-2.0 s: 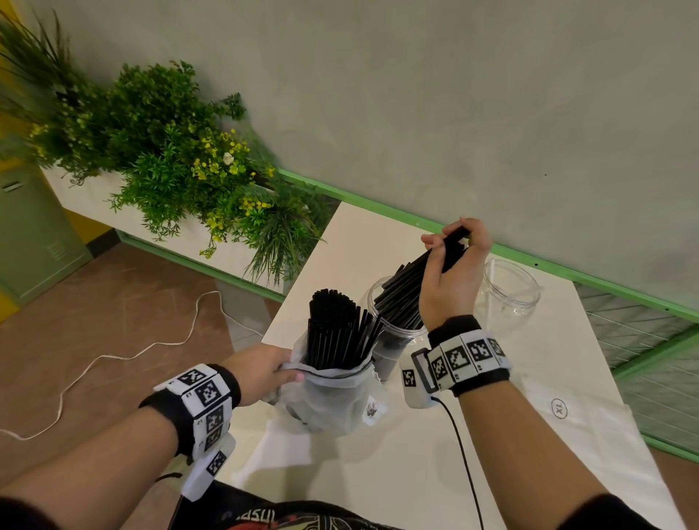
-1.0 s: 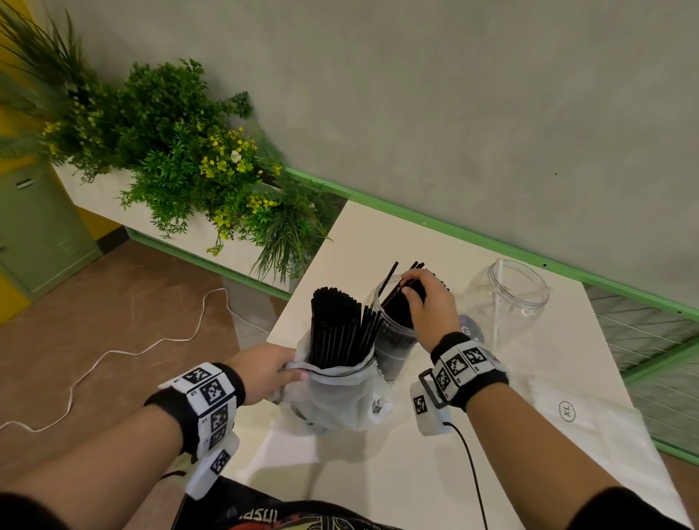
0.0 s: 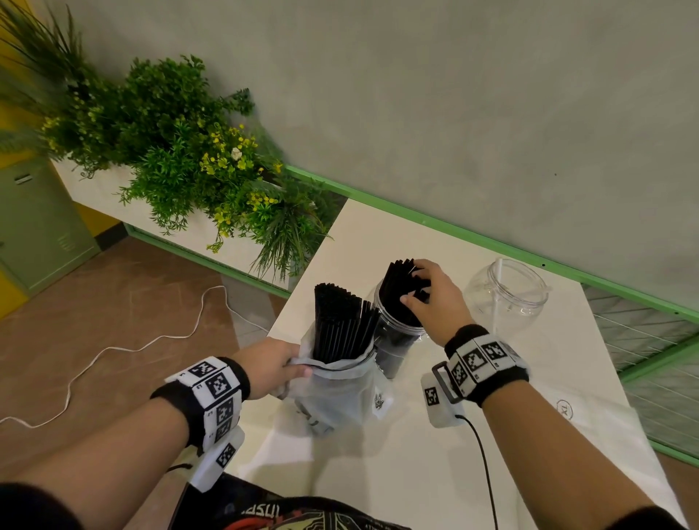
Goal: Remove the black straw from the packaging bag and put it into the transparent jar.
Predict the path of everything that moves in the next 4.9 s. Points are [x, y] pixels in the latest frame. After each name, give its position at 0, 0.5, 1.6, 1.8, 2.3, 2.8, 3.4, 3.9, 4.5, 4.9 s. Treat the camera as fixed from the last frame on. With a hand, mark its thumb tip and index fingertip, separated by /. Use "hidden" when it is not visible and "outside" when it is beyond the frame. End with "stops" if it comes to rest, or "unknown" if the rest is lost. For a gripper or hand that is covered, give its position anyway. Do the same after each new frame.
translucent packaging bag of black straws: [339, 388] [338, 387] [339, 390] [340, 393] [338, 390] [341, 392] [338, 393] [338, 396] [325, 411] [326, 389]
left hand: [313, 367]/[287, 371] [308, 366]/[284, 370] [311, 371]/[282, 373] [310, 368]/[281, 370] [311, 367]/[282, 368] [312, 367]/[283, 370] [315, 368]/[287, 371] [316, 374]/[287, 379] [308, 385]/[309, 396] [309, 372]/[300, 375]
right hand: [404, 296]/[414, 262] [420, 313]/[409, 297] [432, 310]/[427, 298] [433, 290]/[429, 284] [401, 308]/[404, 277] [412, 287]/[418, 278] [401, 271]/[403, 268] [412, 272]/[420, 254] [330, 390]/[342, 344] [335, 377]/[352, 334]

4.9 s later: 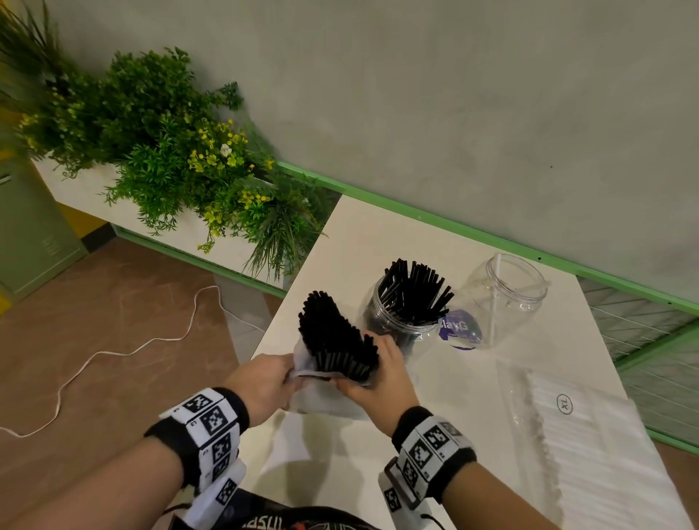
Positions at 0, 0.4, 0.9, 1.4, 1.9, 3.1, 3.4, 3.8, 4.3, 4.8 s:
translucent packaging bag of black straws: [325, 393] [335, 397] [340, 405] [342, 408] [342, 408] [340, 404] stops
bunch of black straws: [412, 297] [412, 297] [396, 292] [403, 296] [410, 292] [433, 285] [433, 285] [433, 285] [433, 285] hidden
bunch of black straws: hidden hidden hidden hidden hidden [397, 340] [411, 328] [400, 324] [462, 284] [470, 242]
right hand: [335, 380]/[350, 336] [362, 379]/[376, 331] [382, 319]/[381, 255] [401, 253]/[400, 257] [416, 264]/[416, 253] [367, 334]/[385, 341] [401, 287]/[410, 296] [383, 298]/[387, 298] [486, 228]/[519, 199] [518, 206]/[564, 184]

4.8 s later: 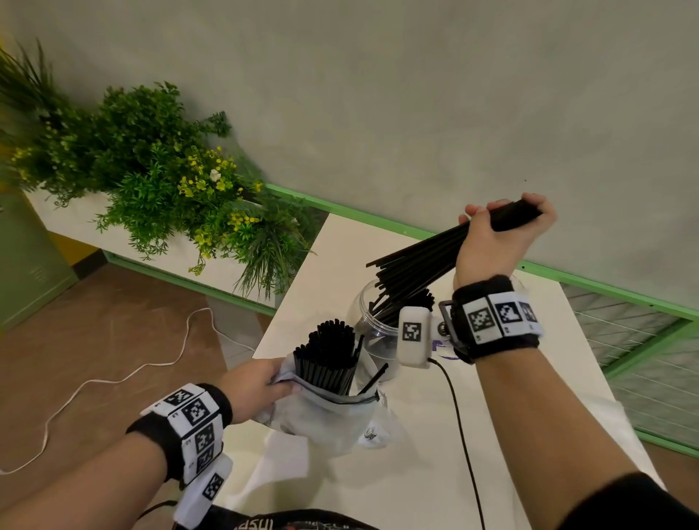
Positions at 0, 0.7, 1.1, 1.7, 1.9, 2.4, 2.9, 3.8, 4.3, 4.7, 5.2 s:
bunch of black straws: [442, 254] [409, 281] [395, 302] hidden hidden hidden hidden hidden hidden hidden hidden
left hand: [301, 383]/[289, 385] [296, 381]/[278, 385] [294, 380]/[280, 385] [292, 381]/[278, 387] [295, 380]/[280, 387] [295, 380]/[280, 385] [295, 380]/[278, 385] [296, 375]/[287, 379] [297, 374]/[280, 379] [294, 374]/[274, 381] [293, 375]/[281, 382]
right hand: [483, 218]/[521, 197] [427, 245]/[452, 234] [397, 256]/[410, 246] [383, 312]/[373, 300] [385, 327]/[373, 309] [424, 304]/[419, 302] [428, 312]/[424, 298] [372, 283]/[386, 271] [386, 269]/[397, 246] [393, 310]/[399, 263] [375, 263]/[380, 260]

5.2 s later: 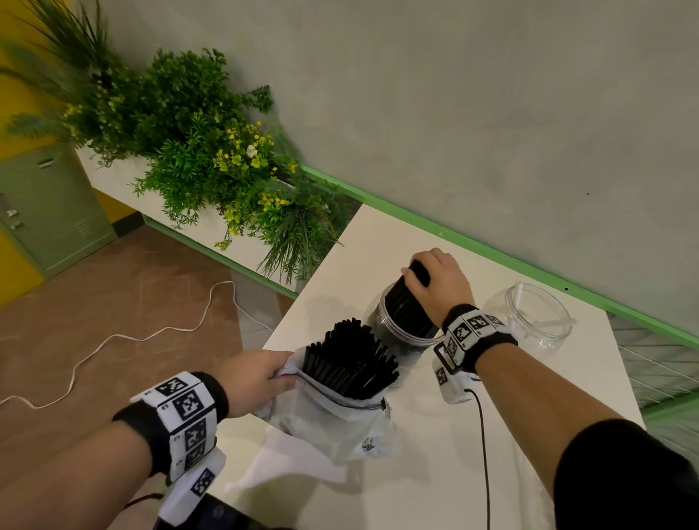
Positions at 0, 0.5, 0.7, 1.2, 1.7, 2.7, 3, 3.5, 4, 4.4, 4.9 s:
bunch of black straws: hidden hidden hidden hidden hidden hidden hidden hidden [393, 369] [399, 349] [432, 320]
left hand: [301, 377]/[289, 383] [299, 379]/[282, 383] [298, 378]/[280, 382] [296, 379]/[274, 385] [299, 383]/[274, 387] [308, 379]/[306, 388] [317, 394]/[318, 382] [314, 382]/[298, 388] [316, 376]/[297, 381] [314, 372]/[283, 380] [318, 370]/[289, 374]
right hand: [406, 269]/[411, 265] [402, 288]/[406, 283] [401, 291]/[404, 278] [428, 346]/[424, 336] [402, 287]/[390, 276] [329, 388]/[353, 351] [330, 390]/[355, 341] [332, 386]/[357, 351] [360, 358]/[388, 360] [382, 318]/[390, 324] [455, 257]/[476, 250]

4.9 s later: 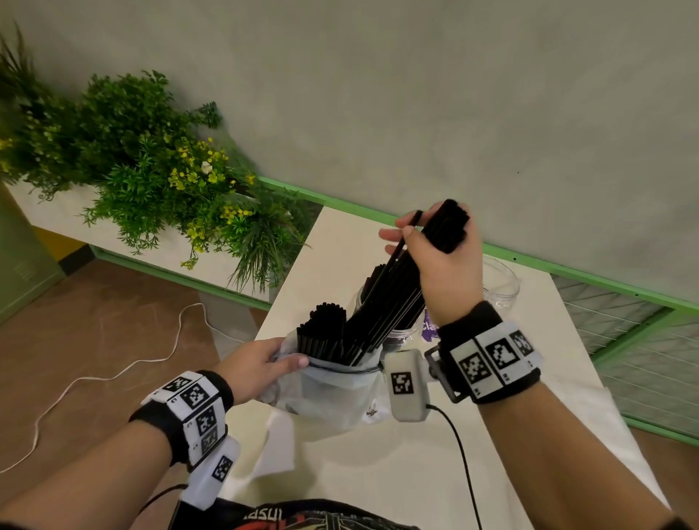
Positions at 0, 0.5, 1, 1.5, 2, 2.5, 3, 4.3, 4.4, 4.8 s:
bunch of black straws: [400, 286] [440, 260] [415, 282] [404, 292] hidden hidden hidden hidden hidden hidden
left hand: [306, 356]/[279, 367] [310, 354]/[276, 365] [305, 352]/[273, 359] [301, 350]/[276, 359] [302, 347]/[283, 358] [302, 350]/[284, 357] [304, 348]/[278, 359] [304, 342]/[271, 359] [301, 345]/[270, 360] [297, 346]/[280, 361]
right hand: [410, 230]/[426, 221] [471, 213]/[493, 197] [419, 257]/[433, 240] [408, 273]/[416, 249] [397, 294]/[394, 270] [401, 314]/[393, 288] [369, 287]/[364, 264] [379, 262]/[379, 256] [377, 268]/[376, 260] [370, 282]/[370, 261]

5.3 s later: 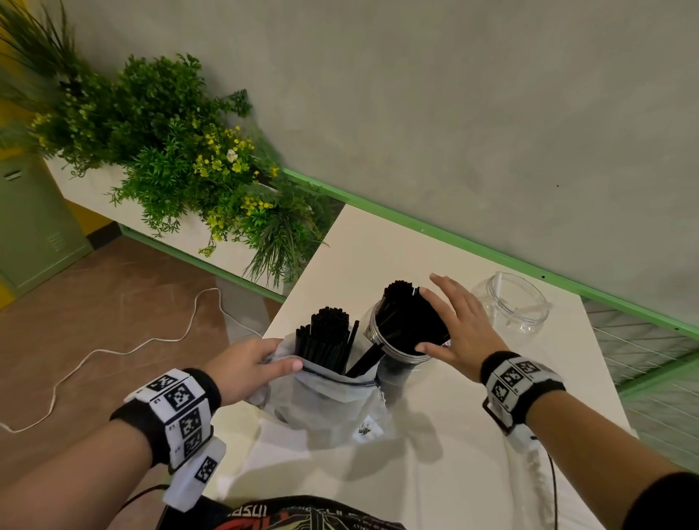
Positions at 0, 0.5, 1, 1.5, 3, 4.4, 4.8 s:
translucent packaging bag of black straws: [325, 401] [328, 401] [328, 402] [312, 413] [335, 401] stops
bunch of black straws: hidden hidden hidden hidden [423, 306] [434, 307] [417, 323]
left hand: [305, 358]/[294, 369] [302, 360]/[280, 370] [301, 362]/[267, 369] [299, 376]/[279, 395] [306, 354]/[282, 367] [303, 356]/[285, 364] [305, 355]/[289, 371]
right hand: [416, 339]/[421, 288] [377, 310]/[380, 287] [401, 304]/[404, 282] [322, 392]/[348, 334] [444, 255]/[445, 243] [429, 279]/[438, 268] [428, 286]/[427, 275]

